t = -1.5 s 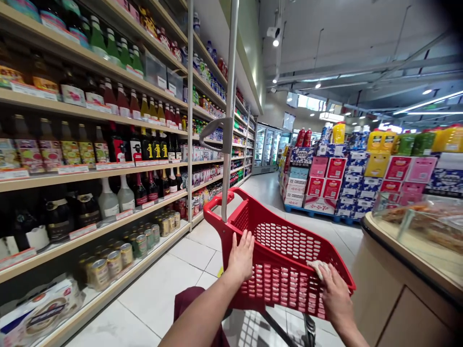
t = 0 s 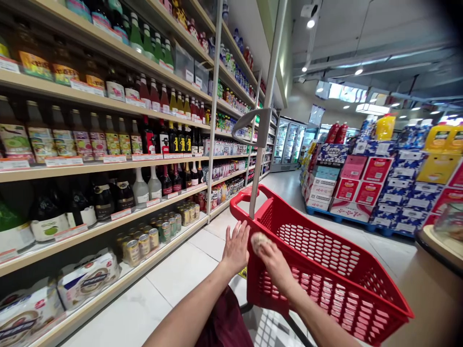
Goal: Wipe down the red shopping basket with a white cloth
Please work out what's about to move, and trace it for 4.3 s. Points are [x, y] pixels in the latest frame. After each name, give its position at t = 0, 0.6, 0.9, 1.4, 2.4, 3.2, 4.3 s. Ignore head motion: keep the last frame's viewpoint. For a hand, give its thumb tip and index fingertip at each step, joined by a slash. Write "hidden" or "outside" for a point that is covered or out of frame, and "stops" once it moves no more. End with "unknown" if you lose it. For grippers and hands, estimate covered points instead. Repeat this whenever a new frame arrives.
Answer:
red shopping basket cart: [315, 270] [312, 254] [310, 253] [308, 251] [314, 261] [322, 251] [300, 259]
white cloth: [258, 242] [314, 279] [336, 297] [378, 290] [363, 282] [295, 158] [328, 248]
left hand: [243, 250]/[249, 227] [302, 286]/[307, 261] [322, 298]/[333, 276] [347, 309]/[361, 289] [281, 260]/[283, 235] [261, 227]/[261, 215] [310, 239]/[301, 224]
right hand: [264, 258]/[255, 255] [328, 294]/[314, 282] [352, 309]/[334, 296] [390, 323]/[375, 309] [363, 293]/[353, 273] [301, 183]/[294, 170] [335, 258]/[326, 241]

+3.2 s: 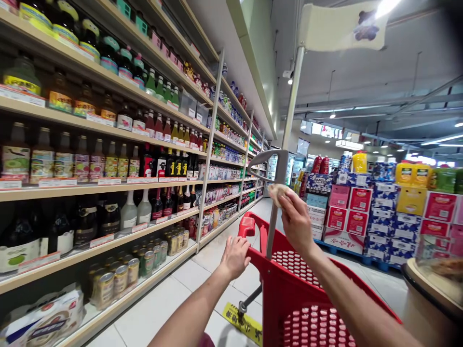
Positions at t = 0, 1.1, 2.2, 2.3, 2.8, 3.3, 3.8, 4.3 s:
red shopping basket cart: [311, 289] [289, 298] [256, 290] [260, 291] [263, 290] [272, 295] [272, 297] [270, 303]
white cloth: [278, 194] [316, 285] [256, 249] [227, 239] [252, 255] hidden hidden hidden
left hand: [251, 260]/[252, 247] [298, 274]/[289, 258] [272, 271]/[274, 266] [248, 255]/[251, 252] [266, 261]/[272, 258] [270, 261]/[273, 259] [257, 255]/[263, 254] [285, 275]/[289, 271]
right hand: [285, 217]/[278, 204] [323, 297]/[314, 278] [290, 257]/[290, 245] [294, 262]/[293, 248] [306, 275]/[305, 260] [308, 273]/[309, 257] [313, 277]/[308, 260] [316, 274]/[314, 260]

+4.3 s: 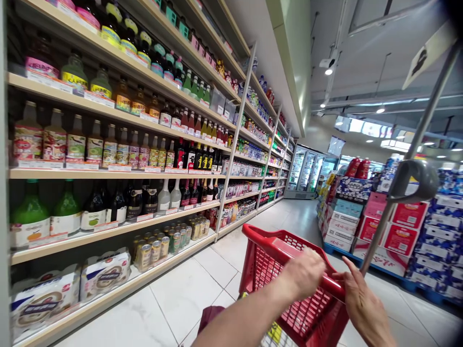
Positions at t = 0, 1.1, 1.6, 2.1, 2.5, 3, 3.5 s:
left hand: [312, 267]/[316, 265] [263, 233]/[270, 230] [307, 265]/[321, 261] [326, 278]/[337, 274] [313, 267]/[323, 264] [298, 247]/[303, 247] [277, 234]/[279, 238]
right hand: [347, 273]/[345, 260] [332, 274]/[333, 254] [362, 276]/[357, 259] [359, 274]/[355, 258] [350, 270]/[351, 257] [361, 278]/[353, 261] [356, 281]/[340, 274]

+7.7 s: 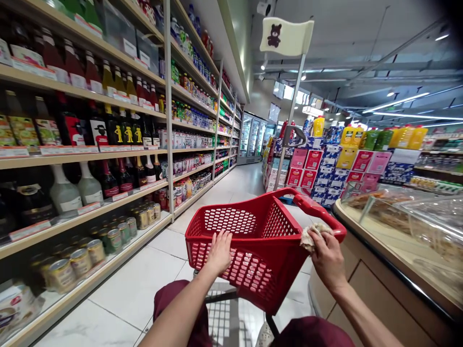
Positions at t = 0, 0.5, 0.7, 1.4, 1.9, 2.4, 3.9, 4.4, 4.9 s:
white cloth: [313, 237] [295, 262] [279, 257] [211, 281] [225, 251] [249, 264] [303, 259] [296, 237] [307, 244]
left hand: [226, 255]/[231, 236] [218, 259]/[225, 236] [212, 261]/[221, 238] [178, 275]/[182, 250] [198, 273]/[204, 248] [223, 276]/[230, 252] [238, 265]/[243, 240] [237, 269]/[242, 240] [243, 273]/[243, 243]
right hand: [316, 243]/[313, 231] [300, 272]/[294, 258] [281, 270]/[274, 255] [209, 276]/[201, 272] [231, 265]/[222, 254] [254, 270]/[244, 258] [315, 258]/[311, 250] [310, 246]/[296, 234] [304, 253]/[295, 242]

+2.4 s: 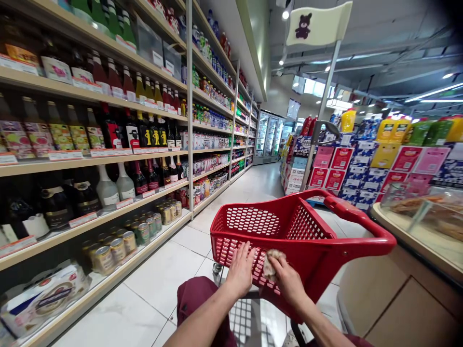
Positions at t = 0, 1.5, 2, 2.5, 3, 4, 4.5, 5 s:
red shopping basket cart: [284, 249] [279, 242] [280, 244] [289, 247] [287, 245] [278, 243] [278, 241] [283, 245]
white cloth: [273, 263] [337, 264] [327, 239] [342, 248] [328, 241] [349, 239] [355, 230] [360, 222]
left hand: [247, 272]/[254, 249] [262, 262]/[267, 238] [261, 266]/[265, 238] [269, 272]/[267, 241] [270, 278]/[266, 243] [268, 268]/[266, 239] stops
right hand: [278, 269]/[268, 256] [352, 263]/[347, 254] [346, 249]/[328, 236] [338, 257]/[326, 244] [331, 247]/[323, 236] [356, 249]/[352, 243] unknown

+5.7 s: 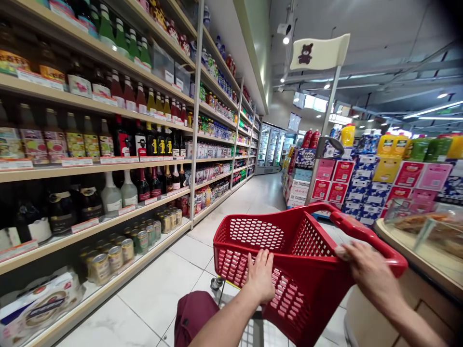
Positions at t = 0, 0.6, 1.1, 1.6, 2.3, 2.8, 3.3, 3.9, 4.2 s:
white cloth: [343, 252] [290, 255] [305, 253] [275, 254] [237, 254] [220, 248] [245, 253] [233, 250] [248, 255]
left hand: [275, 287]/[272, 253] [270, 288]/[270, 254] [249, 276]/[253, 249] [261, 272]/[260, 242] [239, 254]/[245, 248] [223, 251]/[229, 242] [237, 251]/[242, 244] [239, 250]/[244, 242] [251, 254]/[255, 248]
right hand: [344, 259]/[334, 246] [317, 263]/[300, 251] [324, 269]/[308, 250] [283, 261]/[271, 250] [311, 278]/[304, 264] [305, 277]/[301, 268] [306, 273]/[300, 261] [311, 279]/[301, 268] [314, 278]/[305, 266]

